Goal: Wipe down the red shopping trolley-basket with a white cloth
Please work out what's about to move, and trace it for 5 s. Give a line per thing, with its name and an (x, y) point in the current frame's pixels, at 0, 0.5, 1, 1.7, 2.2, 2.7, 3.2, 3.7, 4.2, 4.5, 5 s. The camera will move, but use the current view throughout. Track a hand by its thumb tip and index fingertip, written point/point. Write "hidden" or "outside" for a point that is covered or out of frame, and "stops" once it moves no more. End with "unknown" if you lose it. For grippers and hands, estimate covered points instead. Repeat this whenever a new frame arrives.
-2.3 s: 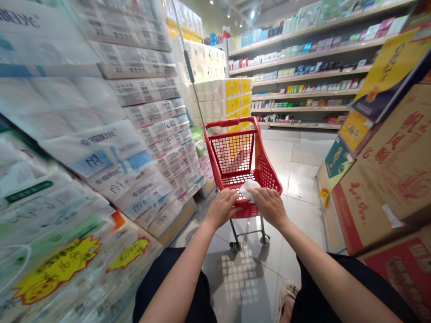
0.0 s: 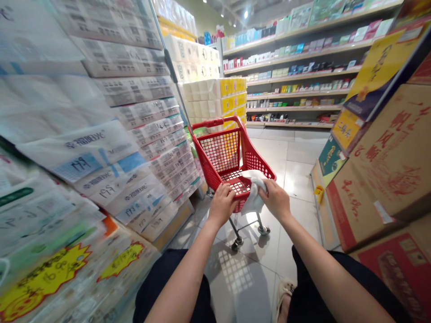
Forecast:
red shopping trolley-basket: (232, 167) (231, 166) (229, 166) (231, 166) (233, 166) (237, 165) (242, 165) (243, 171) stops
white cloth: (254, 187) (237, 185) (234, 200) (226, 189) (226, 191) (242, 197) (252, 199) (248, 196) (271, 204) (259, 201) (261, 201)
left hand: (237, 201)/(238, 196) (238, 198)/(234, 185) (241, 199)/(242, 190) (232, 196)/(236, 188) (233, 198)/(235, 194) (252, 203)/(254, 197) (261, 199)/(259, 193) (252, 188)/(251, 184) (291, 207)/(288, 201) (261, 193)/(262, 185) (261, 196)/(263, 186)
right hand: (261, 188)/(260, 182) (243, 203)/(236, 191) (253, 198)/(252, 191) (257, 200)/(255, 190) (263, 198)/(260, 191) (256, 207)/(249, 185) (265, 205)/(261, 184) (281, 209)/(283, 195) (292, 209)/(287, 205) (286, 209)/(292, 207) (287, 209)/(292, 208)

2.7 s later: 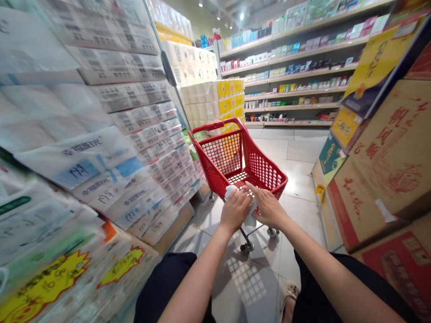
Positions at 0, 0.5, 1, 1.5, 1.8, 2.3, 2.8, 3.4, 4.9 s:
red shopping trolley-basket: (235, 167) (240, 166) (241, 173) (241, 173) (243, 173) (243, 174) (242, 172) stops
white cloth: (241, 198) (251, 200) (247, 197) (271, 205) (258, 202) (260, 202) (266, 203) (255, 200) (249, 207)
left hand: (251, 204)/(253, 198) (260, 200)/(258, 194) (251, 190)/(250, 185) (291, 208)/(288, 201) (260, 194)/(260, 186) (260, 197)/(262, 187) (283, 214)/(283, 203) (277, 210)/(275, 206) (265, 210)/(260, 207)
right hand: (255, 208)/(247, 186) (264, 206)/(260, 185) (280, 210)/(283, 196) (292, 210)/(287, 205) (286, 210)/(292, 208) (286, 210)/(292, 208) (281, 209)/(282, 207) (276, 211)/(274, 206) (268, 209)/(274, 201)

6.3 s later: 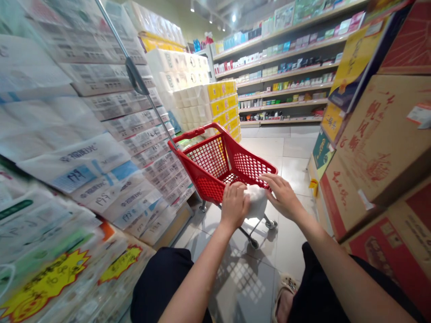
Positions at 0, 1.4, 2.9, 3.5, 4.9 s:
white cloth: (255, 200) (262, 186) (259, 196) (253, 201) (271, 188)
left hand: (248, 195)/(249, 188) (232, 202)/(233, 201) (216, 204)/(215, 206) (232, 217)/(222, 204) (241, 184)/(240, 177)
right hand: (267, 192)/(259, 177) (268, 182)/(263, 178) (268, 192)/(260, 184) (258, 203)/(252, 195) (280, 186)/(273, 178)

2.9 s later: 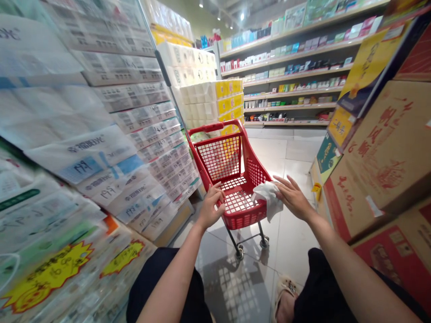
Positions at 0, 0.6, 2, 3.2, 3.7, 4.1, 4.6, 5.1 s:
white cloth: (268, 197) (261, 202) (280, 190) (269, 182) (256, 183) (257, 185) (260, 189) (221, 191)
left hand: (225, 203)/(223, 205) (240, 217)/(230, 204) (250, 184)/(249, 177) (247, 186)/(245, 174) (244, 190)/(248, 173) (258, 183)/(257, 170) (278, 185)/(280, 178) (226, 189)/(229, 181)
right hand: (277, 193)/(269, 186) (267, 204)/(261, 195) (290, 188)/(282, 179) (272, 185)/(269, 177) (262, 188)/(257, 177) (262, 195)/(258, 177) (284, 183)/(278, 172) (276, 188)/(276, 180)

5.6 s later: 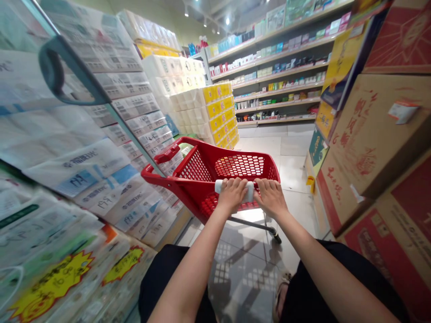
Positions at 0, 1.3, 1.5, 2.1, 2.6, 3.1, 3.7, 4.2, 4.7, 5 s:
red shopping trolley-basket: (214, 179) (216, 173) (217, 172) (222, 171) (223, 168) (222, 169) (219, 168) (213, 170) stops
white cloth: (235, 189) (202, 185) (201, 181) (222, 197) (214, 188) (212, 194) (219, 194) (207, 198) (220, 202) (236, 196)
left hand: (247, 190)/(247, 183) (209, 181)/(211, 180) (211, 179)/(212, 178) (231, 198)/(234, 198) (222, 194)/(225, 192) (217, 197)/(220, 195) (238, 213)/(236, 194) (205, 197)/(204, 183) (205, 193)/(212, 193) (218, 202)/(211, 198)
right hand: (256, 192)/(255, 182) (235, 208)/(232, 191) (244, 212)/(239, 193) (241, 207)/(241, 202) (237, 198)/(237, 194) (247, 195)/(245, 187) (243, 192)/(238, 185) (209, 201)/(213, 200) (223, 200)/(225, 197) (239, 192)/(238, 190)

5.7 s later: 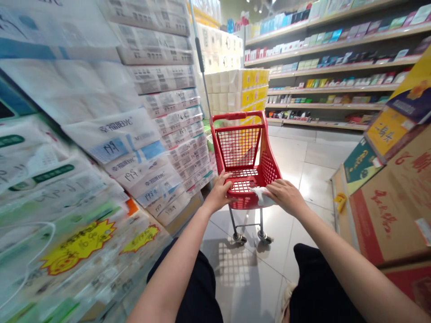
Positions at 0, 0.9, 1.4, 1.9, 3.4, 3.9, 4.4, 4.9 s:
red shopping trolley-basket: (244, 162) (246, 164) (249, 166) (260, 168) (267, 165) stops
white cloth: (263, 196) (262, 197) (253, 194) (258, 190) (264, 179) (254, 190) (266, 181) (245, 194)
left hand: (238, 200)/(234, 192) (249, 207)/(247, 201) (237, 194)/(234, 200) (234, 187)/(230, 197) (245, 204)/(236, 202) (241, 203)/(238, 200) (248, 207)/(239, 203) (241, 206)/(240, 202)
right hand: (264, 194)/(269, 195) (271, 194)/(263, 187) (267, 197)/(259, 190) (265, 190)/(260, 184) (273, 182)/(266, 173) (246, 202)/(243, 185) (271, 180)/(266, 173) (247, 202)/(238, 190)

